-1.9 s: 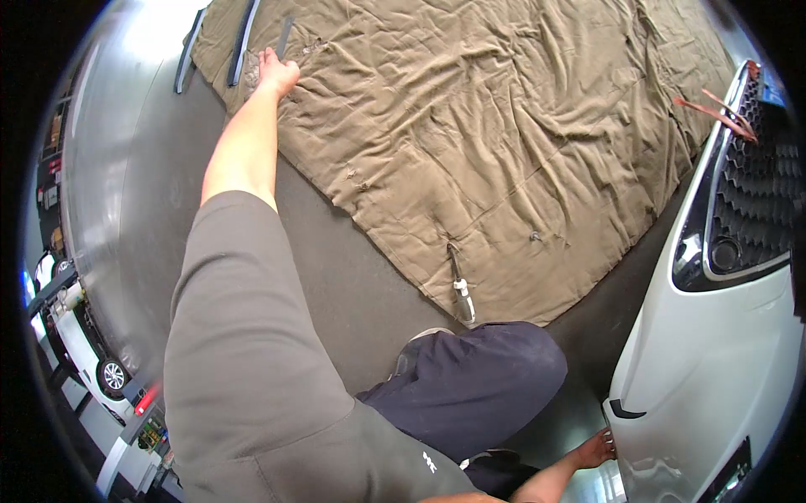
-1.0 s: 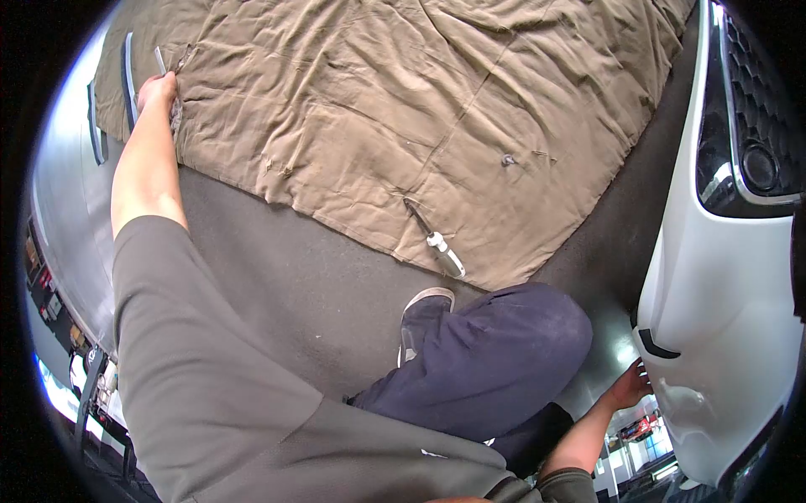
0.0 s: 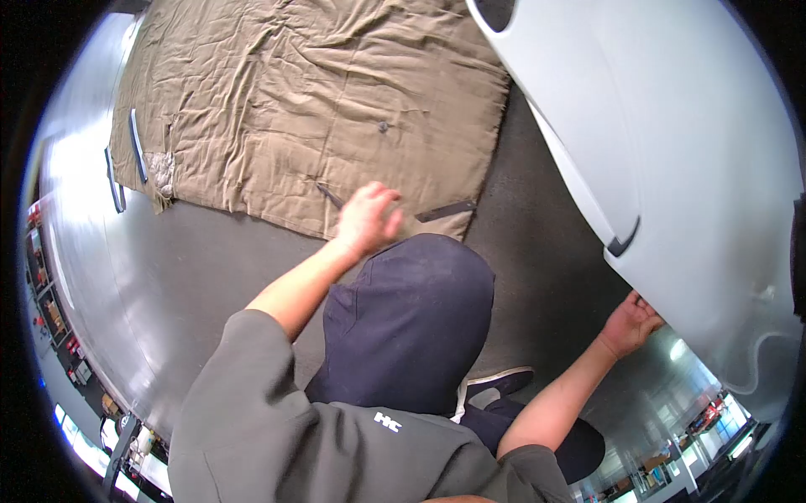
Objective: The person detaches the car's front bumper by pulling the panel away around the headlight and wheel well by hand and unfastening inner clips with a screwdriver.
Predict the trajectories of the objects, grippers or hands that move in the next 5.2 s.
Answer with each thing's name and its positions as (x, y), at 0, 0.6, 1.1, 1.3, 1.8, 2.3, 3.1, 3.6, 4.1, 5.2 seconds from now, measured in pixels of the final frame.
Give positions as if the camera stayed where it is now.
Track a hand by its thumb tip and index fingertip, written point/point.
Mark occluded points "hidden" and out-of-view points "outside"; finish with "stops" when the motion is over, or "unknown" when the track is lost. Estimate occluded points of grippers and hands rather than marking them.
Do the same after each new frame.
white-handled screwdriver: (335, 200) (436, 260) (563, 316) (583, 311) (583, 311) (583, 311) (641, 298) (642, 348) (665, 347) (665, 349)
left hand: (395, 214)/(397, 196) (445, 275)/(448, 256) (562, 323)/(565, 304) (583, 280)/(584, 267) (676, 338)/(682, 314) (676, 321)/(667, 291) (676, 318)/(665, 283) (675, 324)/(665, 288) (674, 327)/(667, 296) (679, 317)/(671, 291)
right hand: (661, 324)/(670, 302) (664, 322)/(659, 312) (660, 315)/(667, 301) (665, 322)/(670, 306) (658, 301)/(662, 288) (662, 310)/(666, 293) (635, 295)/(643, 294) (650, 346)/(651, 326) (661, 347)/(653, 337) (657, 338)/(646, 340)

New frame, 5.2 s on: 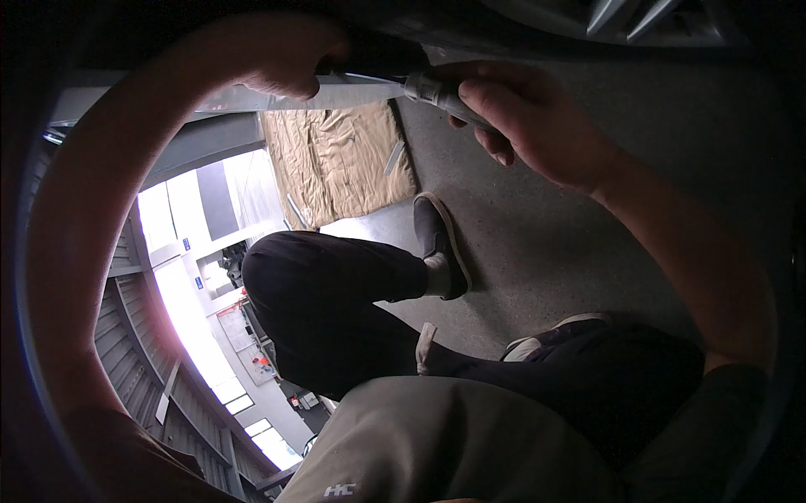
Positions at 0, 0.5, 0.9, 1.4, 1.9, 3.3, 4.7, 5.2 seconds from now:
white-handled screwdriver: (426, 88) (420, 95) (406, 104) (405, 109) (504, 117) (632, 324) stops
left hand: (293, 88)/(324, 70) (297, 88)/(326, 71) (298, 85)/(330, 67) (302, 85)/(324, 73) (302, 80)/(333, 62) (313, 97)/(333, 62) (329, 88)/(350, 65) (347, 90)/(342, 71)
right hand: (467, 89)/(459, 117) (453, 97)/(454, 128) (433, 112)/(431, 141) (423, 133)/(424, 106) (509, 135)/(502, 109) (336, 89)/(341, 72) (346, 90)/(350, 71) (407, 86)/(426, 47)

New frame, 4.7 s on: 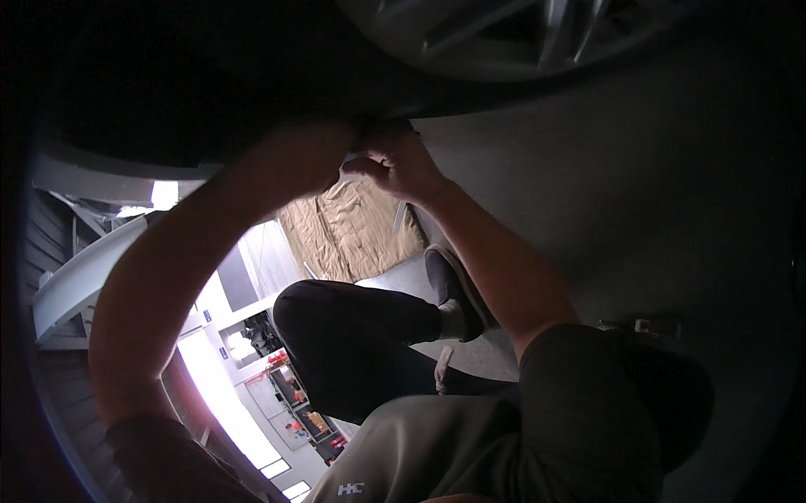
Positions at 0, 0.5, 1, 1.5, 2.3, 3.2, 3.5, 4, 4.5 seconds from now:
left hand: (330, 171)/(344, 149) (345, 171)/(339, 154) (347, 173)/(337, 151) (347, 170)/(337, 151) (347, 155)/(345, 149) (397, 298)/(396, 282) (340, 257)/(342, 256) (350, 207)/(350, 208) (383, 187)/(393, 191)
right hand: (345, 171)/(345, 155) (395, 158)/(404, 120) (410, 154)/(417, 129) (409, 150)/(415, 133) (403, 153)/(409, 135) (395, 159)/(401, 134) (397, 157)/(394, 142) (403, 151)/(403, 131) (393, 151)/(390, 136)

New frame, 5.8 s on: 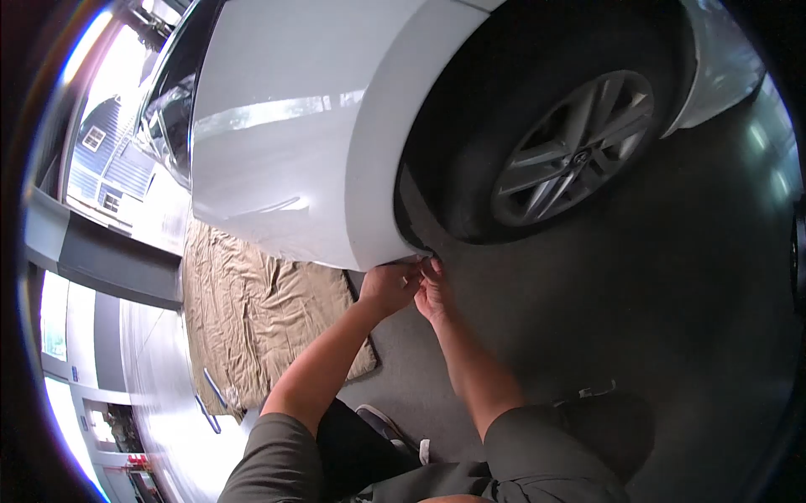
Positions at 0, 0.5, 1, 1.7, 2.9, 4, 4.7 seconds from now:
right hand: (423, 262)/(421, 255) (421, 277)/(416, 280) (426, 260)/(418, 259) (432, 246)/(428, 241) (407, 259)/(407, 248) stops

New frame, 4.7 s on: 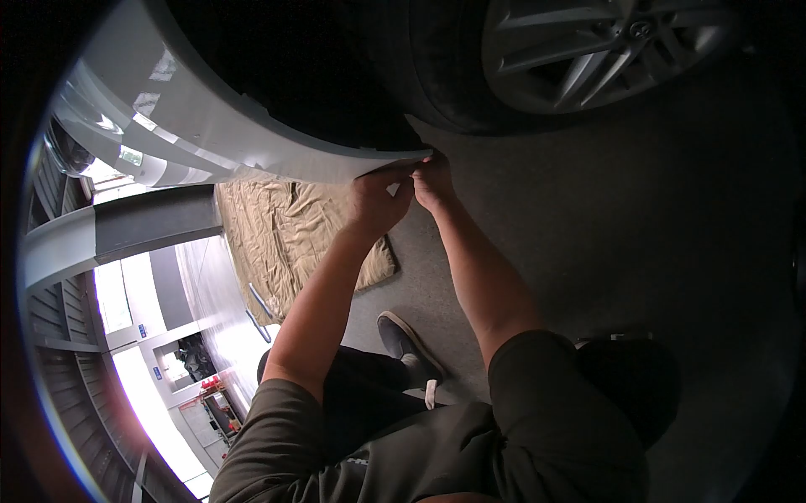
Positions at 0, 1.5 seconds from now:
white-handled screwdriver: (620, 336) (622, 314)
right hand: (406, 165)/(405, 151) (593, 303)/(607, 298)

